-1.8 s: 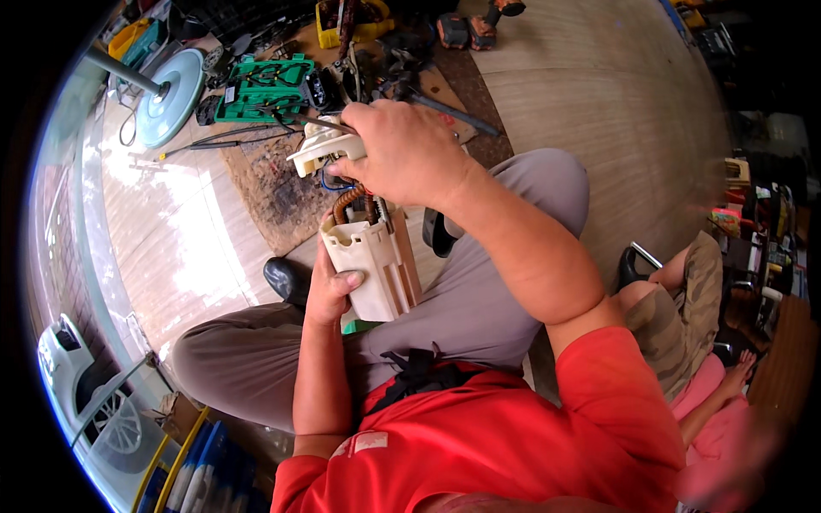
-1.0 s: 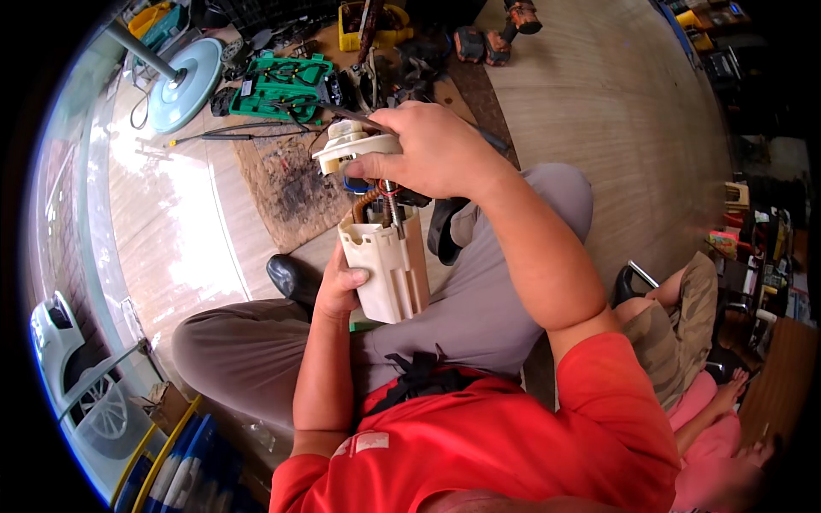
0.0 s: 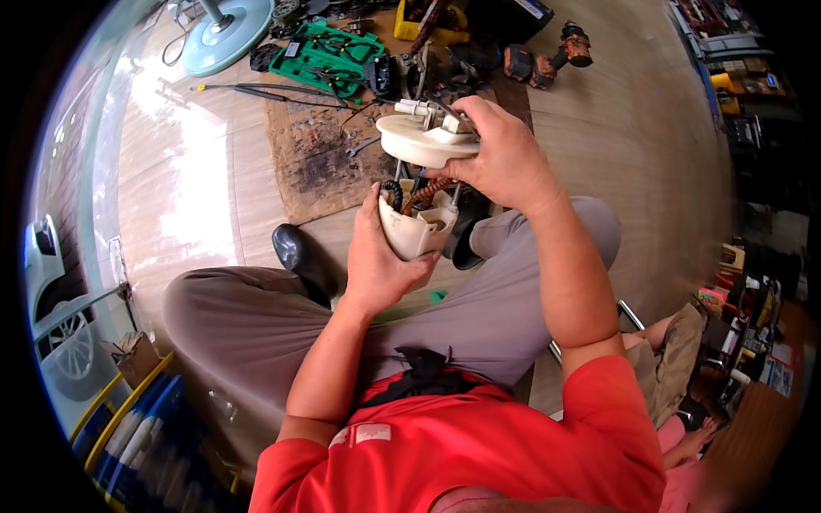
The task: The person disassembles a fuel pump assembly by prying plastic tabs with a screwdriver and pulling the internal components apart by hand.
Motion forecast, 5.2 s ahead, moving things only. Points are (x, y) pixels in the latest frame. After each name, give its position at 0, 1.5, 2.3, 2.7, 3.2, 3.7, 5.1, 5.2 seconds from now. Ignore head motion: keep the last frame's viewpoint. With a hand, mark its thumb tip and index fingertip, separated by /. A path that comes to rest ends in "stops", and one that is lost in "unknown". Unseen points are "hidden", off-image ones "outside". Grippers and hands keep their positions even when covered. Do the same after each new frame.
white plastic fuel pump assembly: (421, 199) (411, 196) (413, 198) (414, 214) (360, 250) (356, 259) (374, 264) (377, 264)
blue-handled flathead screwdriver: (464, 124) (460, 130) (486, 148) (484, 144) (435, 197) (405, 229) (431, 249) (433, 245)
left hand: (433, 256)/(372, 185) (435, 261)/(376, 184) (423, 253)/(369, 177) (411, 261)/(375, 186) (351, 296)/(340, 229) (337, 310)/(335, 239) (365, 317)/(378, 227) (365, 319)/(379, 227)
right hand: (432, 171)/(457, 111) (419, 186)/(454, 121) (456, 207)/(451, 109) (447, 190)/(451, 121) (433, 272)/(396, 161) (410, 281)/(380, 195) (424, 283)/(394, 208) (425, 284)/(396, 208)

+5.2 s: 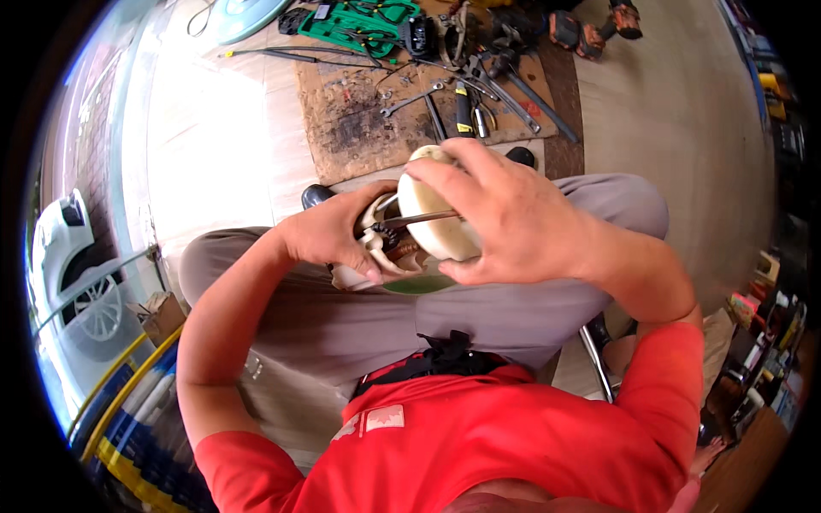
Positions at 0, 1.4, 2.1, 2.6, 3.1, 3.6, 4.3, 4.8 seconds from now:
white plastic fuel pump assembly: (395, 231) (396, 184) (394, 183) (392, 161) (394, 142) (447, 143) (437, 147) (433, 126)
blue-handled flathead screwdriver: (455, 214) (422, 181) (440, 204) (423, 229) (415, 245) (526, 120) (597, 99) (595, 88)
left hand: (380, 289)/(405, 191) (386, 253)/(357, 142) (370, 230)/(357, 158) (371, 237)/(342, 165) (397, 210)/(351, 139) (324, 150)/(314, 127) (333, 140)/(373, 150) (323, 131)/(360, 118)
right hand: (446, 256)/(413, 170) (431, 224)/(420, 133) (444, 217)/(433, 137) (431, 207)/(432, 156) (426, 199)/(407, 149) (506, 161)/(506, 71) (542, 153)/(551, 38) (545, 129)/(541, 38)

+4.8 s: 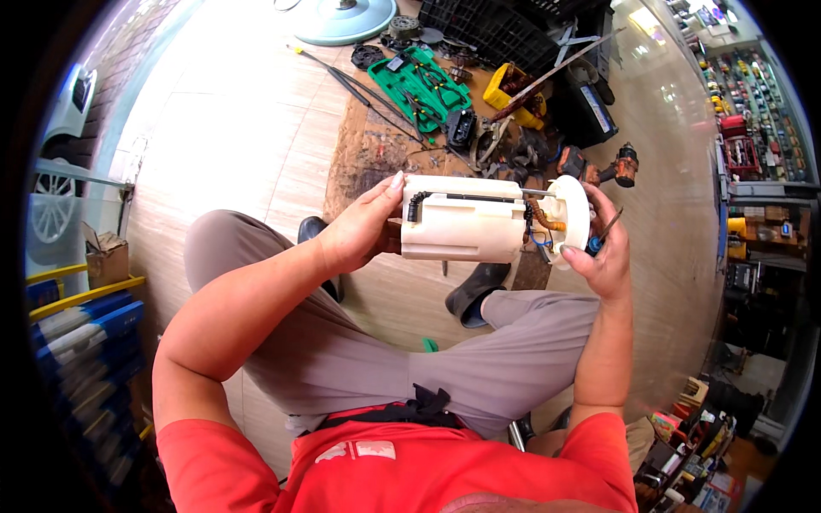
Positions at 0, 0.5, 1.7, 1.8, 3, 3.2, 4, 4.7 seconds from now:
white plastic fuel pump assembly: (488, 219) (481, 216) (465, 228) (466, 222) (471, 230) (469, 227) (478, 227) (465, 285)
blue-handled flathead screwdriver: (605, 231) (600, 235) (560, 257) (556, 255) (544, 192) (544, 194) (566, 182) (516, 191)
left hand: (397, 180)/(422, 184) (385, 171)/(410, 169) (394, 172)/(410, 200) (397, 172)/(406, 177) (419, 239)/(433, 178) (421, 245)/(428, 173) (412, 211)/(430, 185) (433, 279)/(451, 262)
right hand: (565, 250)/(584, 186) (558, 247)/(582, 185) (540, 223)/(533, 205) (530, 226)/(531, 201) (522, 209)/(509, 179) (523, 208)/(512, 179) (536, 200)/(536, 164) (491, 217)/(498, 168)

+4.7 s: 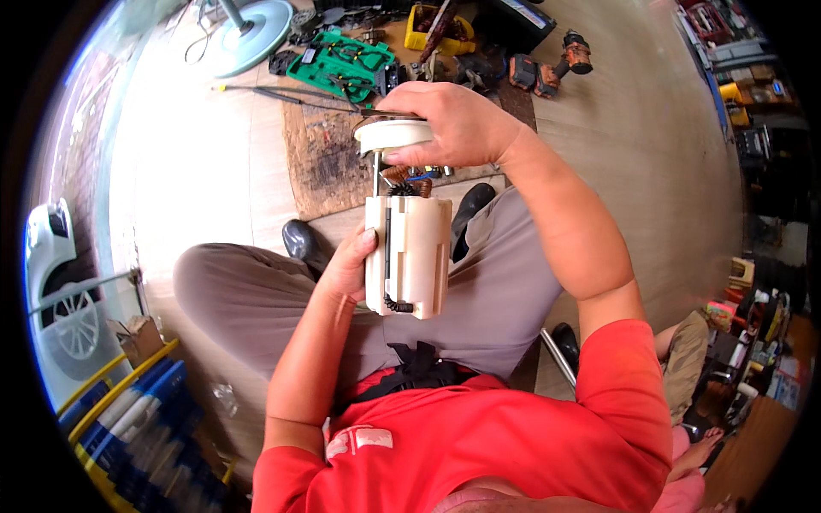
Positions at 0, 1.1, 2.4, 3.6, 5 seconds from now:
white plastic fuel pump assembly: (405, 228) (351, 164) (362, 160) (383, 167) (394, 177)
blue-handled flathead screwdriver: (410, 117) (424, 173) (445, 152) (466, 163) (460, 162)
left hand: (367, 234)/(399, 211) (330, 167)/(339, 152) (399, 187)/(331, 152) (412, 197)/(349, 147) (402, 210)/(376, 154)
right hand: (395, 153)/(384, 105) (415, 175)/(419, 170) (431, 157)/(416, 147) (402, 177)/(442, 165) (402, 194)/(439, 171)

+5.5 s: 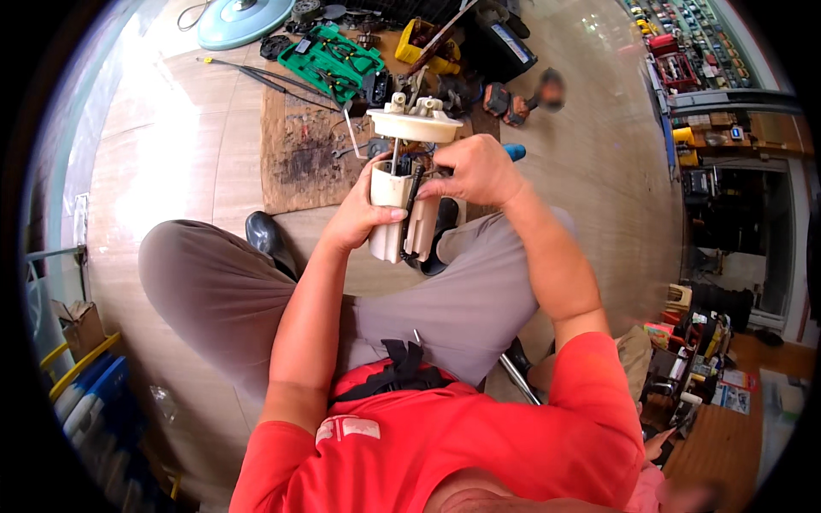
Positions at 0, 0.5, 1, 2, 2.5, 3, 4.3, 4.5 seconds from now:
white plastic fuel pump assembly: (407, 183) (381, 166) (374, 163) (376, 177) (377, 180) (383, 180) (370, 172) (363, 167)
blue-handled flathead screwdriver: (468, 162) (461, 168) (467, 177) (450, 194) (446, 203) (443, 204) (447, 209) (450, 204)
left hand: (403, 212)/(388, 155) (397, 191)/(354, 144) (396, 187)/(349, 143) (381, 180)/(359, 161) (379, 179)/(365, 166) (377, 180)/(373, 168) (360, 170)/(358, 163) (361, 166)/(351, 158)
right hand: (420, 194)/(455, 173) (420, 166)/(440, 166) (419, 176)/(439, 178) (401, 209)/(425, 207) (398, 219)/(421, 218) stops

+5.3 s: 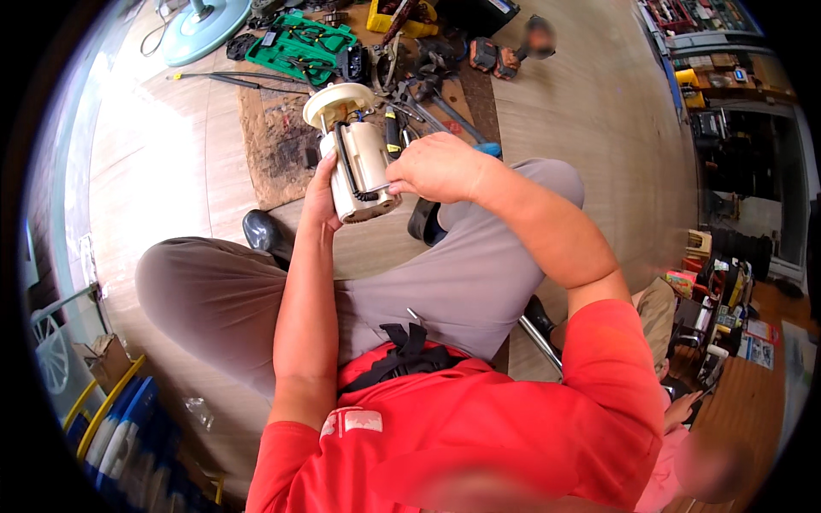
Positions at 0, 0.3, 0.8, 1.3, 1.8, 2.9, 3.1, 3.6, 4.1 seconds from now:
white plastic fuel pump assembly: (353, 154) (353, 154) (324, 144) (310, 148) (301, 146) (316, 153) (315, 150) (315, 150) (303, 153)
blue-handled flathead screwdriver: (431, 169) (432, 167) (414, 175) (412, 187) (416, 192) (402, 164) (400, 175) (394, 173) (389, 175)
left hand: (332, 151)/(357, 145) (330, 154)/(352, 147) (292, 152)/(321, 132) (282, 154)/(305, 131) (284, 154)/(296, 135) (285, 153)/(315, 133) (283, 154)/(316, 131) (279, 156)/(312, 131) (272, 159)/(300, 133)
right hand: (394, 192)/(406, 183) (396, 192)/(407, 181) (393, 180)/(402, 176) (385, 181)/(399, 183) (386, 180)/(401, 189) (391, 174)/(370, 162) (388, 185)/(360, 155) (399, 199)/(382, 173) (384, 188)/(376, 150)

